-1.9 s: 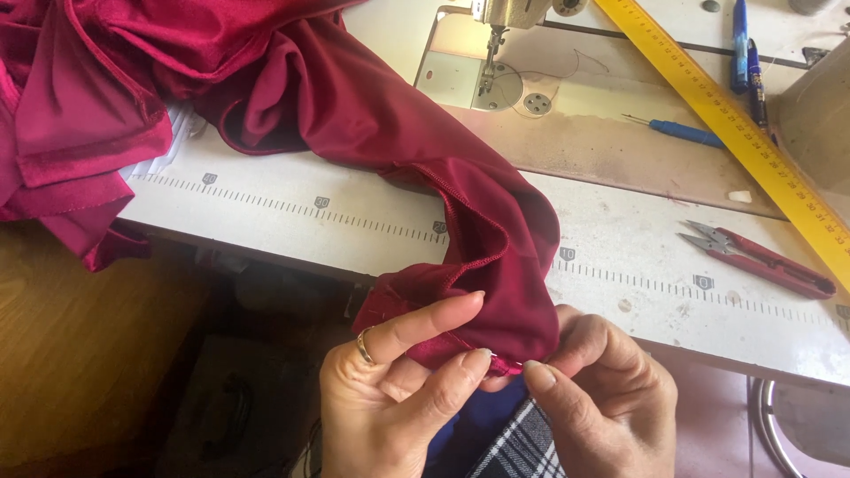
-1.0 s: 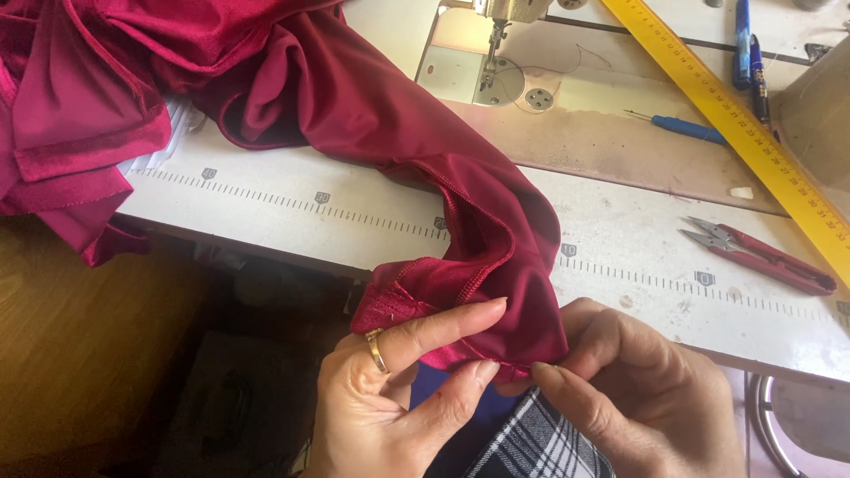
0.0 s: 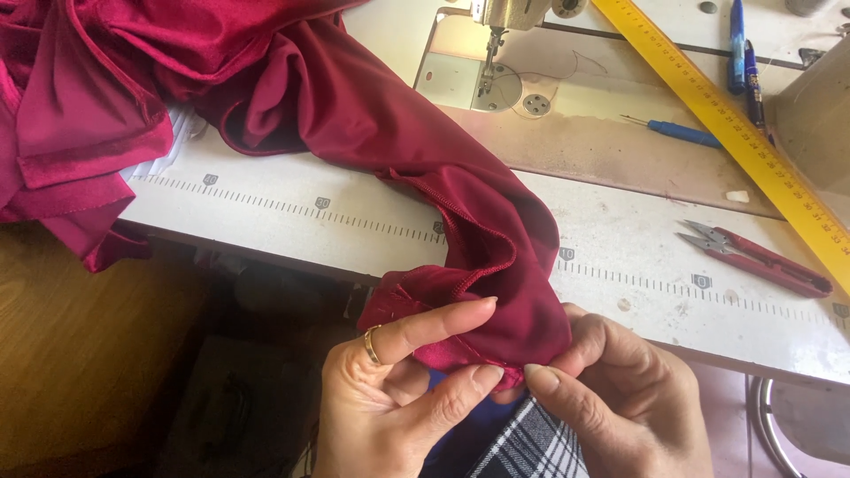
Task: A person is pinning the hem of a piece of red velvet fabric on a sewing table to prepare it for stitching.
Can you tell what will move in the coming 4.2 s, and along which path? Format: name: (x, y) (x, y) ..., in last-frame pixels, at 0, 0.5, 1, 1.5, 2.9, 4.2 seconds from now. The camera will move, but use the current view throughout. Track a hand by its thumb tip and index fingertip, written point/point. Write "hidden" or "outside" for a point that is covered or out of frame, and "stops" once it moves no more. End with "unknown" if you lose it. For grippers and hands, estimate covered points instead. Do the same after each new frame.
thin metal needle: (511, 366) (511, 365) (501, 352) (499, 345) (499, 352) (503, 351)
left hand: (499, 376)/(493, 306) (500, 377)/(489, 310) (497, 360)/(464, 288) (468, 341)/(458, 275) (477, 346)/(460, 275) (480, 346)/(462, 277)
right hand: (527, 379)/(548, 401) (534, 377)/(545, 399) (513, 376)/(535, 387) (519, 362)/(541, 386) stops

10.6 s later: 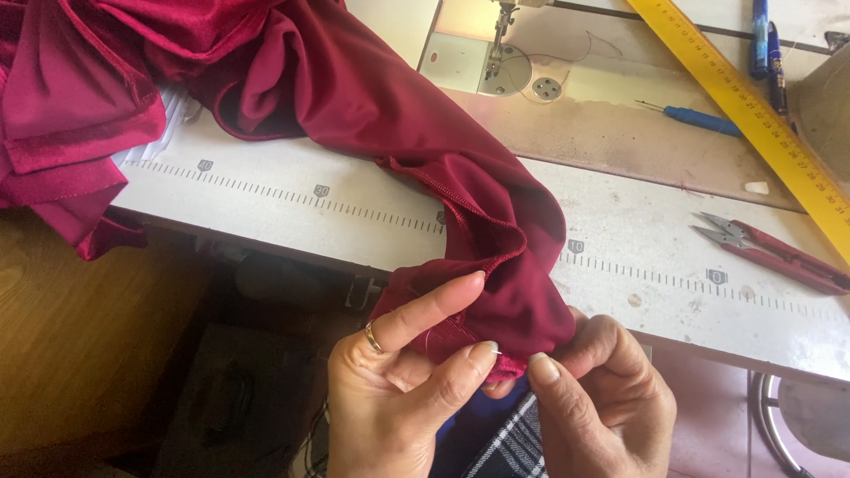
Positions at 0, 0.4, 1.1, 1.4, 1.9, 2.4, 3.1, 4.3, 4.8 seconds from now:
left hand: (494, 356)/(482, 278) (488, 367)/(482, 280) (490, 367)/(486, 289) (494, 374)/(489, 290) (494, 371)/(494, 291) (502, 371)/(492, 293) (495, 371)/(485, 292) (471, 350)/(463, 296) (479, 359)/(465, 309)
right hand: (535, 365)/(549, 387) (538, 364)/(563, 390) (536, 374)/(563, 401) (540, 372)/(567, 400) (536, 374)/(559, 397) (533, 372)/(553, 398) (534, 373)/(554, 395) (523, 368)/(539, 393) (527, 366)/(547, 396)

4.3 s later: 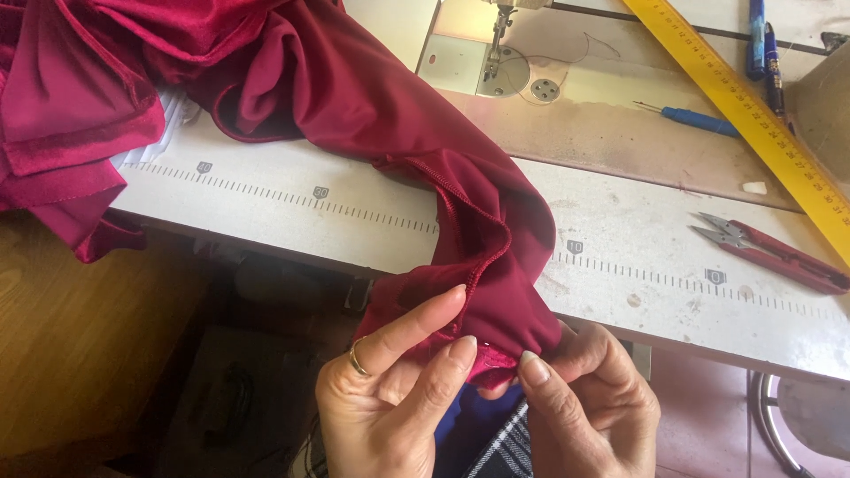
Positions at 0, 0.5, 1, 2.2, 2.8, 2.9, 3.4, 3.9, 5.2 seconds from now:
thin metal needle: (502, 351) (503, 353) (505, 356) (504, 360) (505, 362) (508, 362) (511, 360) (513, 364) (484, 350)
left hand: (471, 349)/(463, 296) (479, 359)/(464, 309) (480, 351)/(467, 289) (481, 350)/(467, 289) (485, 355)/(471, 293) (487, 357)/(478, 293) (486, 366)/(484, 293) (492, 368)/(496, 301) (488, 365)/(494, 301)
right hand: (523, 368)/(538, 392) (526, 366)/(547, 395) (528, 363)/(548, 392) (527, 368)/(544, 393) (531, 368)/(547, 393) (532, 366)/(548, 392) (531, 364)/(560, 394) (531, 370)/(555, 394) (506, 369)/(527, 391)

